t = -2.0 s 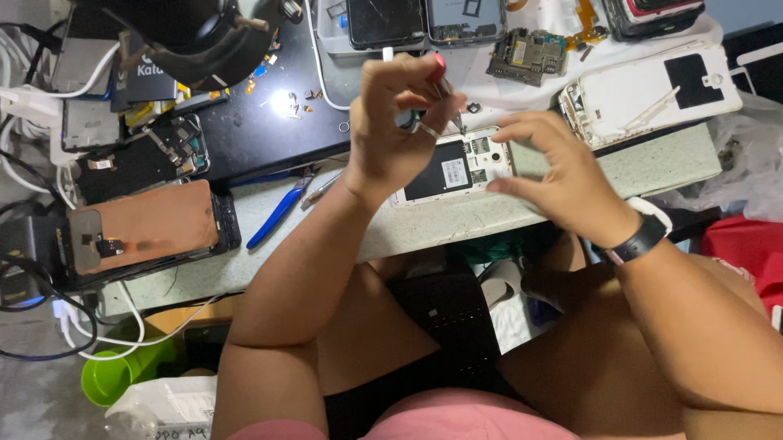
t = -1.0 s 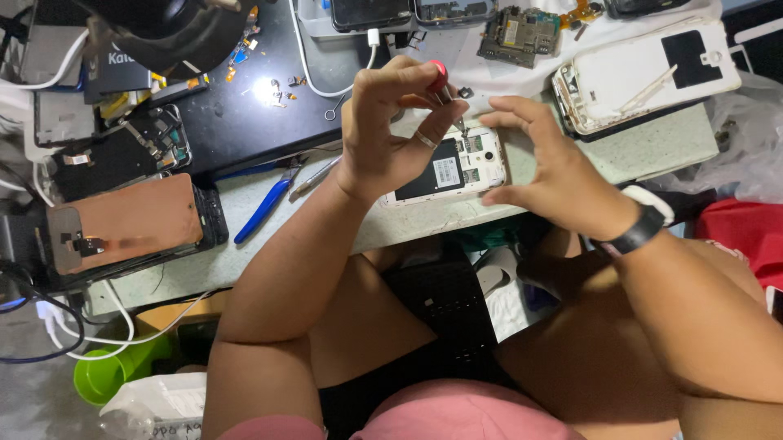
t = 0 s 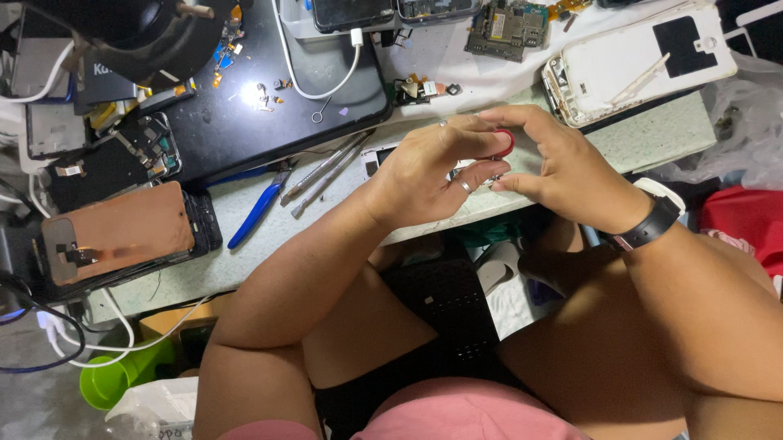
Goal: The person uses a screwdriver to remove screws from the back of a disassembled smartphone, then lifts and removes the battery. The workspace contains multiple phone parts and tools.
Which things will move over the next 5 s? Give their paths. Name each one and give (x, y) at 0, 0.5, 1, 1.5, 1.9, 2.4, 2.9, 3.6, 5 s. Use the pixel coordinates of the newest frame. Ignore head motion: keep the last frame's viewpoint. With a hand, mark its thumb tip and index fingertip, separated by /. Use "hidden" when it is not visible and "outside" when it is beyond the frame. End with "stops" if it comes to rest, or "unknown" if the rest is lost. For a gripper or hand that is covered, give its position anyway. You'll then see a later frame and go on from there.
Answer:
red-capped precision screwdriver: (498, 154) (513, 158) (509, 155) (506, 153) (506, 149) (508, 148) (519, 147) (534, 154) (521, 152)
left hand: (499, 173)/(493, 142) (499, 173)/(508, 148) (507, 172)/(508, 143) (509, 175)/(501, 140) (508, 165)/(506, 134) (493, 164)/(509, 132) (511, 181)/(511, 142) (510, 178)/(526, 154) (512, 184)/(528, 146)
right hand: (498, 189)/(487, 117) (497, 188)/(490, 119) (500, 185)/(485, 146) (497, 181)/(483, 146) (503, 180)/(485, 148) (502, 180)/(489, 151) (496, 173)/(494, 145) (500, 177)/(493, 129) (501, 177)/(492, 143)

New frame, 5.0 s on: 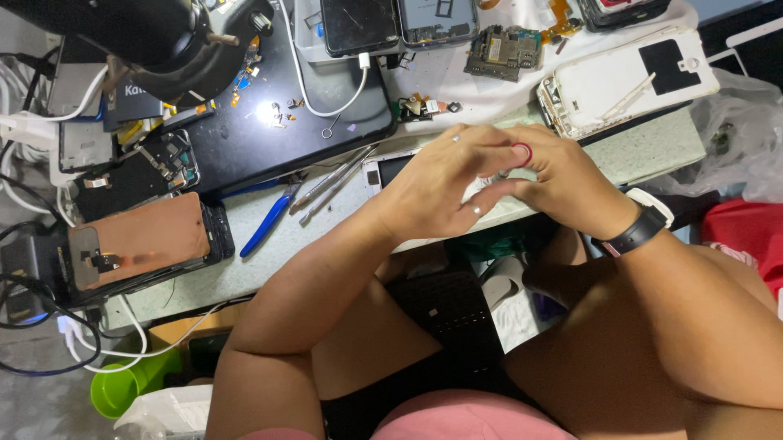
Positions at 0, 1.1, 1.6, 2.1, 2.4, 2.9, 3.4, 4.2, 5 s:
red-capped precision screwdriver: (513, 164) (509, 161) (496, 156) (483, 147) (479, 142) (474, 131) (465, 124) (459, 108) (477, 117)
left hand: (506, 193)/(518, 158) (502, 190)/(512, 152) (507, 181)/(504, 137) (495, 162)/(473, 120) (494, 161)/(468, 118) (490, 148)/(459, 105) (481, 138)/(443, 99) (467, 121)/(440, 82) (478, 136)/(468, 92)
right hand: (498, 187)/(487, 156) (497, 188)/(490, 159) (497, 192)/(494, 170) (496, 194)/(494, 175) (495, 187)/(498, 177) (493, 171)/(489, 159) (493, 169)/(491, 155) (478, 178)/(476, 121) (474, 186)/(487, 111)

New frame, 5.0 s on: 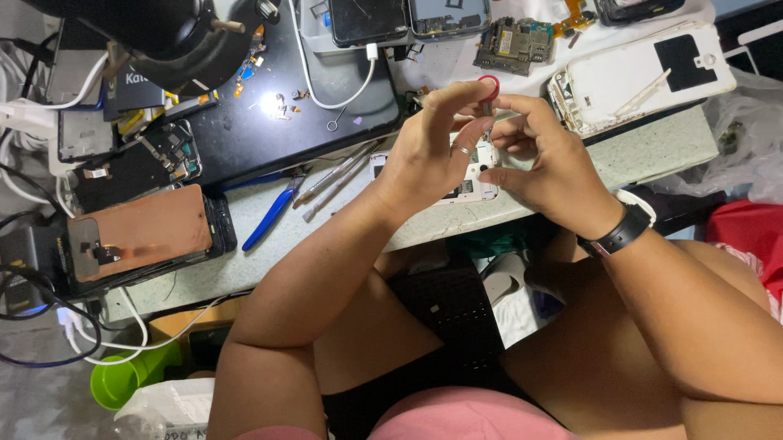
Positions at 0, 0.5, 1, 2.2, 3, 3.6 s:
red-capped precision screwdriver: (487, 110) (500, 109) (487, 127) (485, 154) (472, 142) (473, 151)
left hand: (487, 129)/(480, 84) (502, 130)/(504, 85) (489, 143)/(485, 111) (487, 158)/(495, 132) (482, 147)/(483, 120) (479, 154)/(479, 128)
right hand: (481, 180)/(497, 104) (483, 179)/(501, 100) (481, 185)/(497, 106) (482, 211)/(513, 95) (476, 209)/(480, 110) (479, 206)/(482, 130)

